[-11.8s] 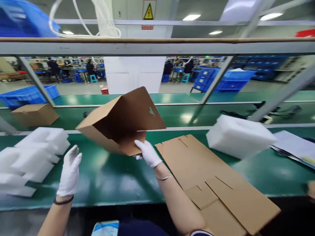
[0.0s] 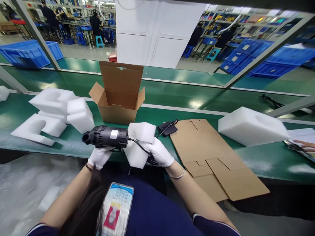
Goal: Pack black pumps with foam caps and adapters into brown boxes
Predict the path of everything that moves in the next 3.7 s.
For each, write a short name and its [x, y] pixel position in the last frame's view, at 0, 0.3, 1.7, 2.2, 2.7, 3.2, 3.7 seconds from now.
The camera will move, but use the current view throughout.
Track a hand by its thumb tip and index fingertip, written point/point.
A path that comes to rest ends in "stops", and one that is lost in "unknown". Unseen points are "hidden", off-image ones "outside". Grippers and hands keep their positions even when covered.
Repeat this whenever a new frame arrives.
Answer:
white foam cap: [139, 144] [136, 135] [137, 131] [137, 131] [132, 131] [132, 134] [135, 132]
white foam cap: [81, 115] [81, 115] [95, 130] [97, 131] [98, 131] [100, 131] [103, 130]
right hand: [138, 141]/[135, 133] [135, 131]/[131, 133] [113, 137]/[107, 133] [131, 114]/[129, 116] [144, 139]/[143, 146] [137, 158]/[140, 161] [122, 155]/[126, 157]

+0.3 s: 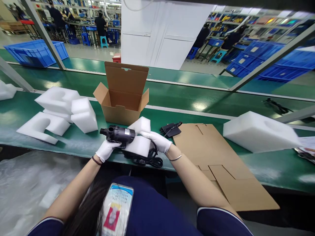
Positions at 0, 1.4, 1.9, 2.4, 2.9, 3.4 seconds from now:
white foam cap: [84, 115] [99, 130] [100, 131] [101, 131] [103, 131] [106, 131]
left hand: [122, 143]/[120, 135] [97, 145]/[99, 134] [85, 133]/[94, 132] [131, 144]/[140, 139] [132, 138]/[134, 132] [137, 137]/[139, 130]
right hand: [138, 133]/[134, 134] [116, 137]/[109, 134] [135, 115]/[133, 117] [147, 141]/[146, 148] [138, 160]/[142, 163] [124, 156]/[128, 159]

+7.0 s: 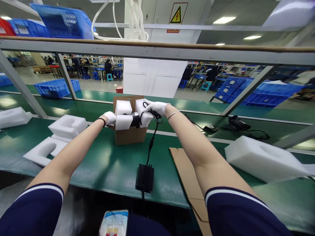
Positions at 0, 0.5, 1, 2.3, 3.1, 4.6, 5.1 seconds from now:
black power adapter with cord: [145, 178] [145, 178] [145, 178] [149, 171] [161, 124] hidden [147, 143]
white foam cap: [144, 113] [144, 113] [143, 119] [140, 119] [140, 119] hidden hidden
white foam cap: [123, 115] [123, 113] [125, 116] [118, 143] stops
right hand: [143, 112]/[143, 100] [144, 111]/[141, 103] [143, 121]/[142, 116] [144, 189]/[142, 187] [158, 130]/[165, 122] unknown

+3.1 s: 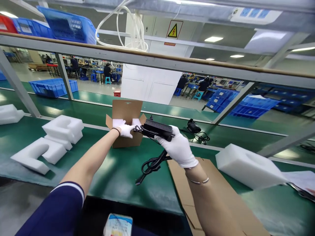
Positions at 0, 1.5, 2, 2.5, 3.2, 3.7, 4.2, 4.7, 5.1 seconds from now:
brown cardboard box: [127, 130] [127, 130] [127, 130] [127, 130] [127, 130] [127, 130] [131, 150] [129, 145] [127, 146]
black power adapter with cord: [157, 129] hidden [143, 147] [141, 149] [137, 149] [138, 145] [140, 145] [143, 146] [139, 144]
white foam cap: [118, 124] [118, 124] [118, 124] [118, 124] [118, 124] [118, 124] [118, 124] [123, 150] [122, 151]

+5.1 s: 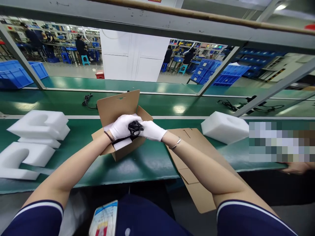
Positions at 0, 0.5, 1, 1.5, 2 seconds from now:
brown cardboard box: [123, 132] [122, 130] [122, 128] [120, 127] [118, 126]
white foam cap: [118, 138] [116, 132] [119, 131] [118, 128] [118, 128]
left hand: [137, 128]/[139, 123] [135, 125]/[137, 124] [134, 125]/[137, 122] [132, 123]/[131, 122] [129, 123]/[131, 121]
right hand: [135, 131]/[138, 131] [139, 129]/[137, 130] [135, 131]/[136, 126] [137, 128]/[142, 124] [140, 127]/[139, 125]

